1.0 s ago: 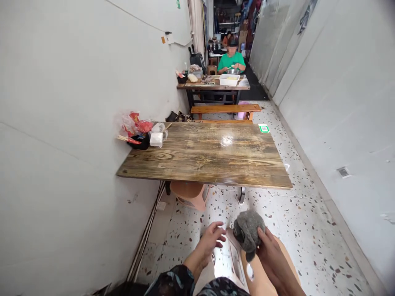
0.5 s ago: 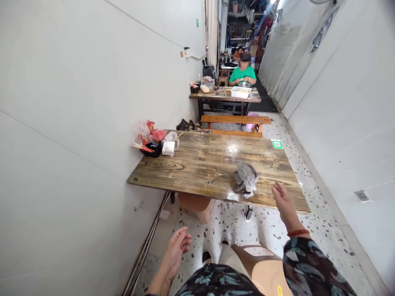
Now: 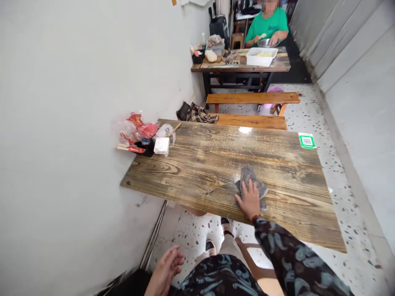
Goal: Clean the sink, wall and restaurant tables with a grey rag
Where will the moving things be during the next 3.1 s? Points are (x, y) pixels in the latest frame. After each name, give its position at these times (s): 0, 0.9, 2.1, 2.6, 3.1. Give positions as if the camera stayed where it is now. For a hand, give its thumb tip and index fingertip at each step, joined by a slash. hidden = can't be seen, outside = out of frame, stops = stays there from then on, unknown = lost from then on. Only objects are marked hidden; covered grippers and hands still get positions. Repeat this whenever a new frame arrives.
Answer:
grey rag: (251, 186) hidden (181, 171) (212, 168) (236, 148)
left hand: (178, 249)/(179, 248) (163, 194)/(161, 192) (144, 177)/(143, 174) unknown

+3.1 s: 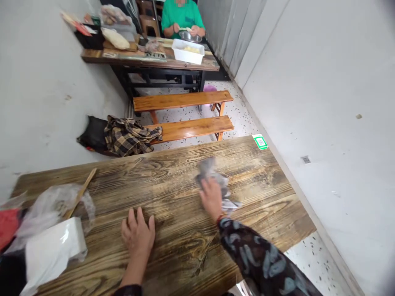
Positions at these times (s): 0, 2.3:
grey rag: (214, 184) (193, 224)
right hand: (193, 195)/(191, 185) (185, 237)/(183, 220)

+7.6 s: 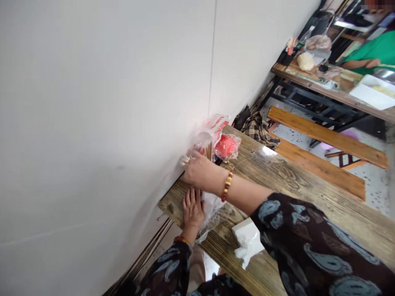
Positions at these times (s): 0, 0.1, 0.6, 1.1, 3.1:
left hand: (201, 202)/(199, 190) (201, 201)/(199, 190) (199, 199)/(199, 186) (198, 200)/(199, 186) (182, 201)/(180, 192)
right hand: (185, 176)/(189, 179) (187, 180)/(181, 181) (226, 159)/(233, 142) (226, 161)/(232, 147) (241, 192)/(236, 191)

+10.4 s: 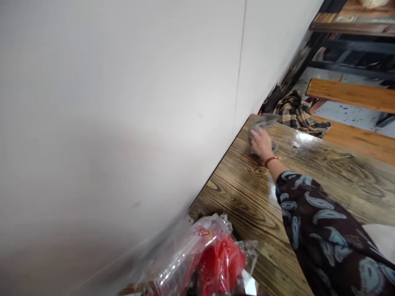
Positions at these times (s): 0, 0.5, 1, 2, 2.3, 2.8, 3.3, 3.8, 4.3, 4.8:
grey rag: (263, 133) (218, 225) (270, 193) (259, 193) (257, 192) (254, 189) (254, 190) (258, 189) (226, 213) (218, 200)
pair of wooden chopsticks: hidden hidden (170, 290) (218, 176) stops
black holder with wrapped chopsticks and packets: hidden hidden (210, 258) (238, 170) stops
fruit in red foam net and clear wrap: hidden hidden (252, 254) (268, 155) (278, 151) (273, 143) (268, 144) (262, 152) stops
right hand: (253, 141)/(252, 133) (205, 264)/(199, 261) (303, 235)/(294, 218) (298, 228)/(293, 213) (299, 228)/(294, 212) (301, 226)/(296, 211) (300, 226)/(298, 211) (299, 226)/(296, 211) (242, 252)/(230, 239) (218, 240)/(213, 220)

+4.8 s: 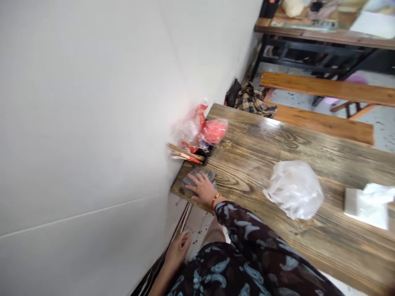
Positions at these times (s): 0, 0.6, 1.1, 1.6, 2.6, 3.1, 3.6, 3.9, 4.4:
grey rag: (197, 182) (272, 225) (300, 235) (286, 213) (279, 204) stops
translucent white plastic bag: (295, 189) (295, 189) (310, 196) (235, 191) (171, 203) (191, 195) (193, 183) (190, 185) (282, 237)
fruit in red foam net and clear wrap: (214, 131) (214, 131) (214, 131) (214, 131) (207, 133) (225, 133) (241, 154) (254, 161) (341, 198)
left hand: (191, 239)/(193, 234) (290, 185)/(275, 159) (315, 212)/(313, 195) (226, 194)/(230, 191) (159, 202)/(158, 181) (192, 196)/(188, 179) (186, 178)/(189, 167) (179, 172)/(180, 164) outside/(368, 173)
right hand: (191, 198)/(186, 187) (303, 245)/(299, 233) (343, 258)/(344, 244) (316, 232)/(314, 219) (205, 142)/(200, 125) (226, 135)/(222, 127) (257, 144)/(238, 139) (271, 151)/(249, 146) (358, 197)/(330, 188)

